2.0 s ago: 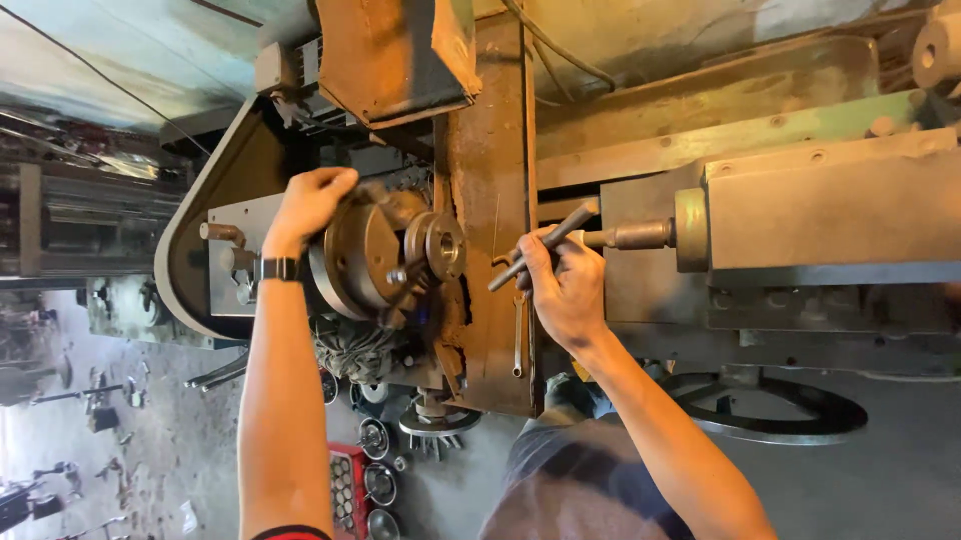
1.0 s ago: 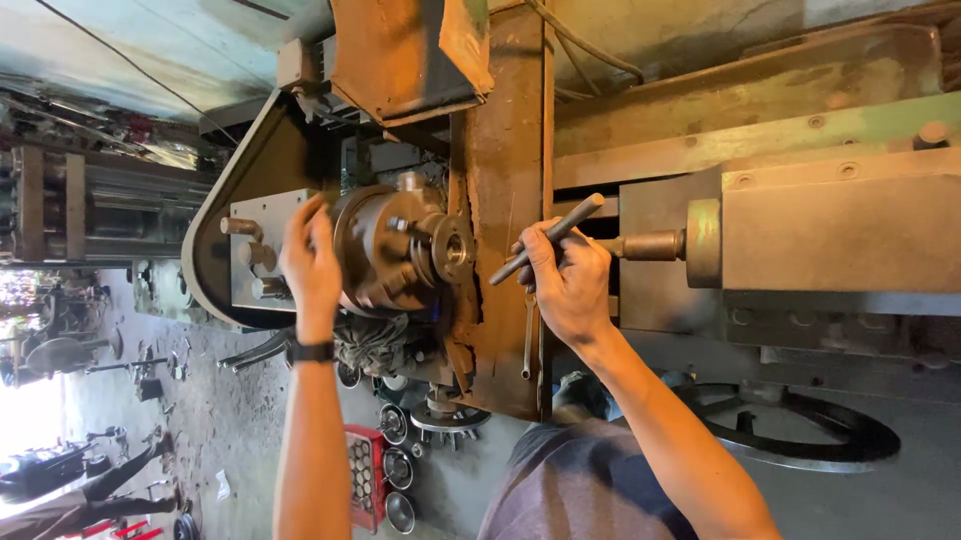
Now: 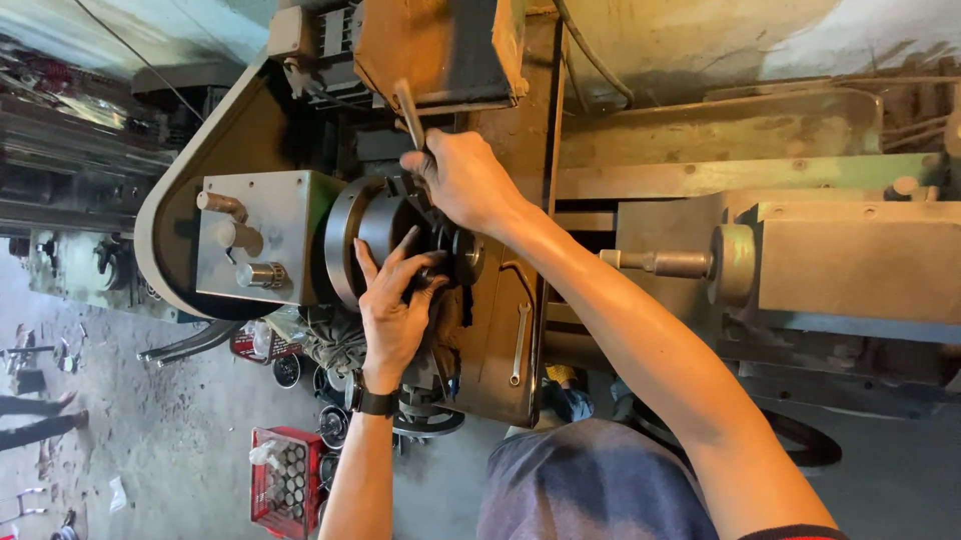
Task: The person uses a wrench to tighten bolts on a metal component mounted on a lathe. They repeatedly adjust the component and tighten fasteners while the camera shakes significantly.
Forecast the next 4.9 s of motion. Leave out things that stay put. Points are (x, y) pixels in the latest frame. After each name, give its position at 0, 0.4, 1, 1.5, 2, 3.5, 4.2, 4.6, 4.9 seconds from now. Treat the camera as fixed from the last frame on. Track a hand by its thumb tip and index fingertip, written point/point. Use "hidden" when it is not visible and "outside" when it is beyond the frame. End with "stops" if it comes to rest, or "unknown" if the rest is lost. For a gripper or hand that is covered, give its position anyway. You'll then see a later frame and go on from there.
steel rod: (419, 143) (455, 108) (552, 294) (539, 309) (542, 319) (504, 114) (543, 314) (553, 324) (557, 333)
lathe chuck: (375, 243) (380, 240) (381, 245) (374, 244) (399, 244) (401, 242) (396, 242) (389, 246) (386, 238)
left hand: (436, 275)/(432, 259) (431, 280)/(434, 256) (373, 171)/(355, 176) (422, 353)/(405, 338) (332, 208)/(324, 192) (382, 184)/(369, 183) (395, 307)/(356, 296) (361, 326)/(336, 315) (371, 156)/(360, 150)
right hand: (407, 160)/(433, 167) (427, 120)/(431, 130) (540, 291)/(538, 296) (527, 304)/(527, 309) (531, 314)/(530, 317) (484, 109)/(489, 129) (532, 308)/(529, 314) (543, 320)/(540, 328) (547, 329)/(543, 335)

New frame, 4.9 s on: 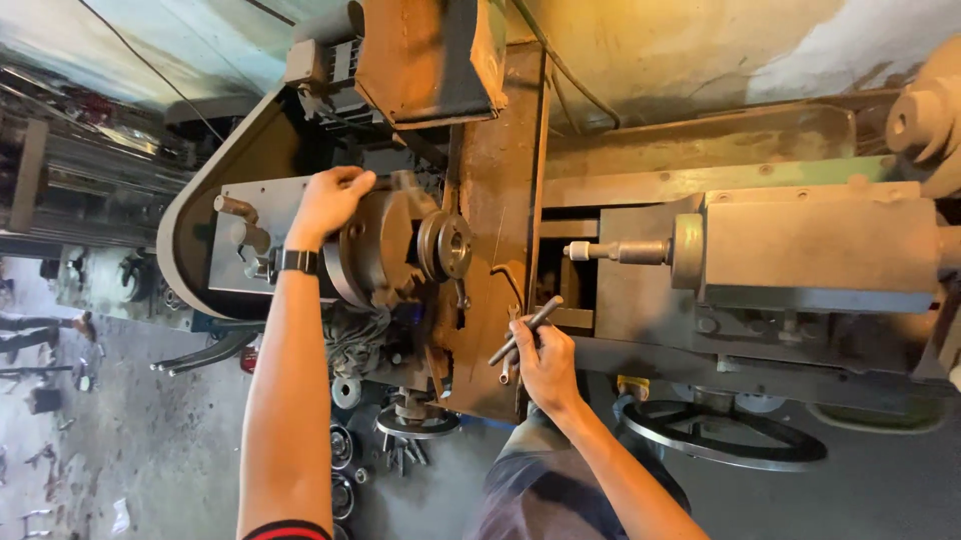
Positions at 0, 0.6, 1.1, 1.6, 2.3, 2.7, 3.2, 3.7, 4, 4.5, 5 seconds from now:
steel rod: (526, 330) (519, 332) (511, 273) (434, 147) (486, 107) (511, 131) (501, 234) (454, 354) stops
lathe chuck: (375, 245) (384, 249) (390, 254) (399, 247) (393, 246) (391, 247) (381, 249) (402, 250) stops
combination wrench: (508, 360) (508, 360) (508, 360) (508, 360) (508, 360) (508, 360) (508, 360) (508, 360) (517, 318) (488, 327) (483, 294)
left hand: (364, 171)/(355, 167) (396, 333)/(376, 316) (374, 193)/(365, 190) (381, 186)/(365, 192) (373, 195)/(357, 196) (415, 339)/(396, 322) (329, 239)/(315, 227) (386, 193)/(367, 193) (381, 194)/(365, 191) stops
right hand: (516, 325)/(514, 333) (514, 329)/(513, 336) (512, 276)/(507, 292) (430, 157)/(456, 170) (480, 102)/(484, 125) (496, 127)/(500, 148) (525, 219)/(520, 229) (492, 370)/(475, 361) (526, 330)/(532, 323) (509, 334)/(516, 331) (502, 297)/(511, 279)

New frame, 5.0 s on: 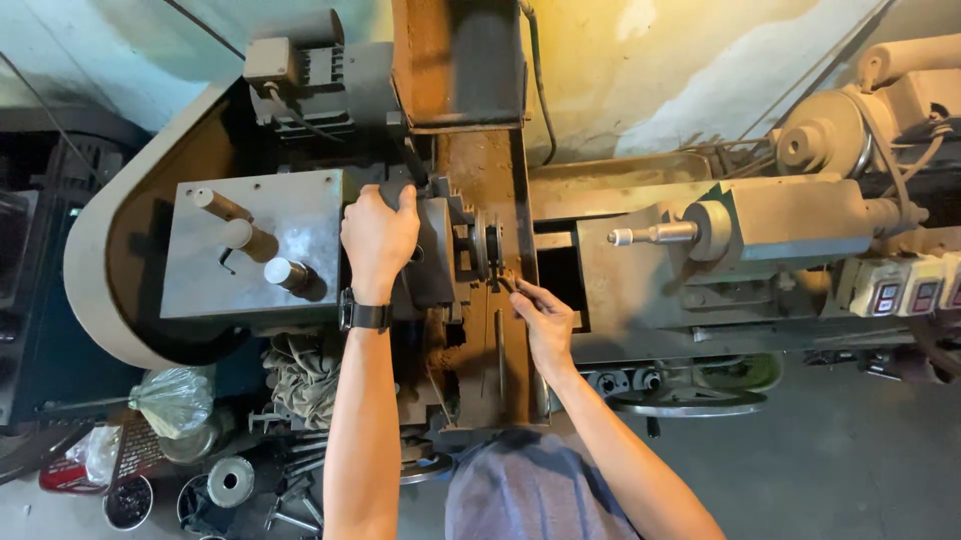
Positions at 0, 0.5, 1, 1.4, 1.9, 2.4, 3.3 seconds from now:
left hand: (410, 189)/(375, 192) (410, 191)/(374, 194) (404, 192)/(372, 190) (404, 250)/(372, 225) (408, 244)/(366, 214) (401, 241)/(363, 215) (407, 226)/(374, 205)
right hand: (515, 299)/(519, 282) (507, 286)/(507, 269) (516, 283)/(515, 270) (518, 277)/(515, 266) (511, 281)/(508, 271) (523, 283)/(520, 276) (510, 276)/(507, 267)

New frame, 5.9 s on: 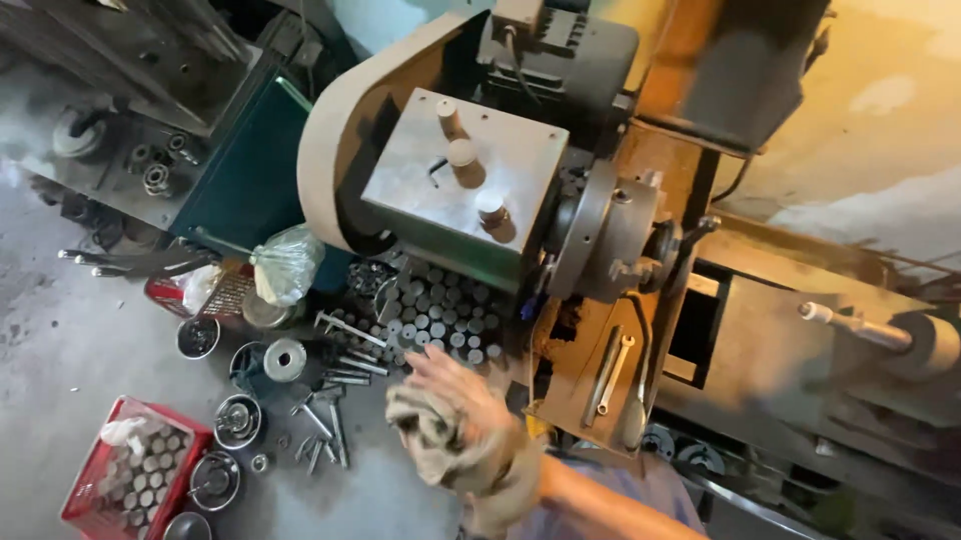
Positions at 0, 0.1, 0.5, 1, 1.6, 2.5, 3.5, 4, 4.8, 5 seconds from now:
gray-brown rag: (455, 442) (410, 428) (448, 308) (459, 301) stops
large handwheel: (781, 519) (781, 519) (781, 519) (781, 519) (729, 467) (753, 486) (795, 463) (729, 494) (764, 483) (764, 483)
small handwheel: (486, 425) (486, 425) (486, 425) (486, 425) (486, 425) (486, 425) (486, 425) (486, 425) (486, 425) (457, 422)
grinding spindle carriage: (939, 360) (939, 360) (939, 360) (939, 360) (939, 360) (876, 315) (826, 280) (721, 299) (832, 292) (832, 292)
right hand: (439, 438)/(427, 362) (441, 497)/(434, 395) (541, 437)/(533, 418) (625, 450)/(621, 437) (704, 494)/(724, 483) (679, 527)/(668, 522) unknown

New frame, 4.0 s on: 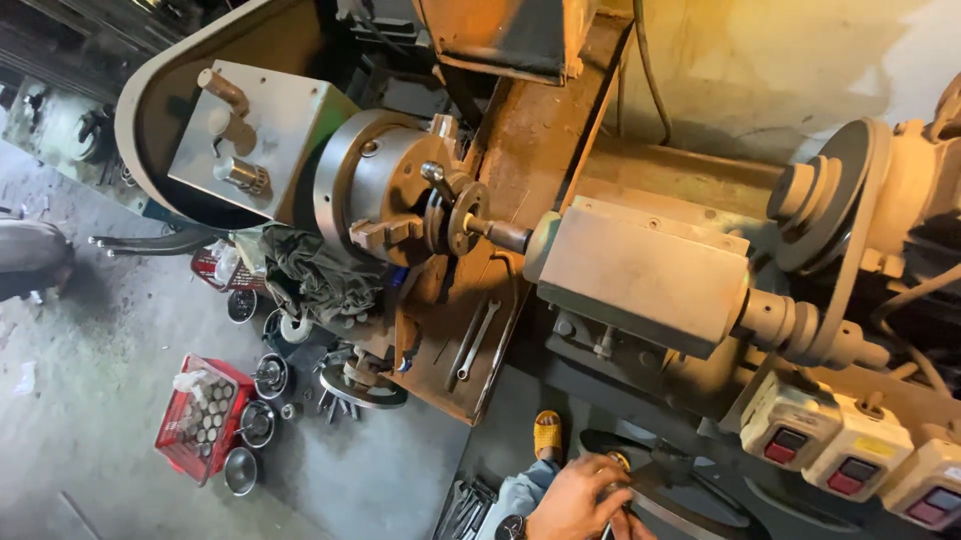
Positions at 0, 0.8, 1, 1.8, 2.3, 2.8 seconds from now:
small handwheel: (360, 384) (360, 384) (392, 381) (379, 378) (392, 380) (401, 386)
left hand: (626, 498)/(626, 482) (335, 370)/(332, 367) (359, 369)/(370, 384) (369, 397)/(376, 412) (399, 416)/(403, 414) (416, 406)/(415, 405)
right hand: (615, 515)/(617, 494) (436, 459)/(443, 443) (376, 438)/(387, 416) (380, 437)/(392, 417) (384, 433)/(400, 413) (391, 440)/(408, 422)

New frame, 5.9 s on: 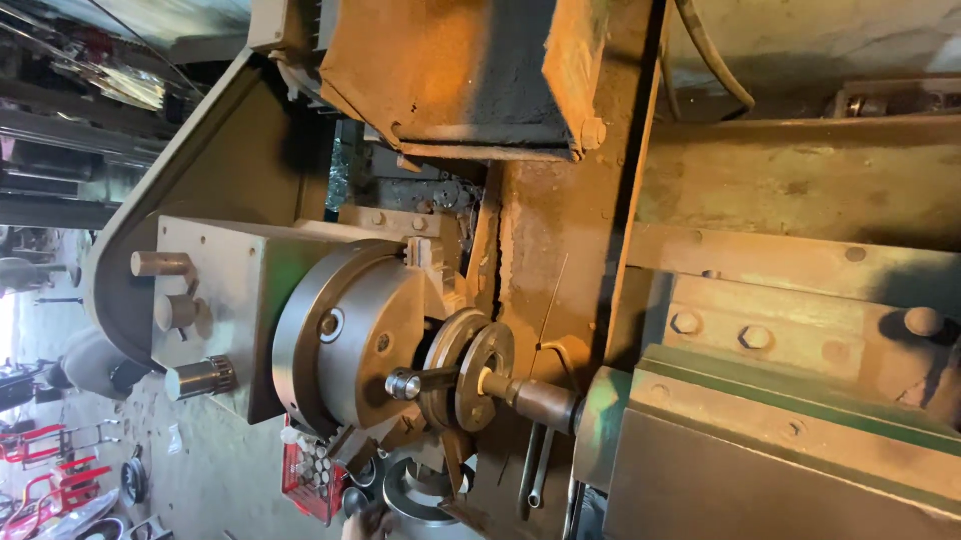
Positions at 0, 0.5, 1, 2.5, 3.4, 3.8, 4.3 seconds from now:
steel rod: (529, 468) (529, 468) (529, 468) (529, 468) (542, 483) (544, 459) outside
lathe chuck: (360, 342) (360, 342) (427, 282) (434, 278) (403, 300) (379, 329) (454, 293)
crankshaft with connecting rod: (470, 370) (470, 370) (519, 307) (546, 292) (508, 316) (490, 353) (553, 302)

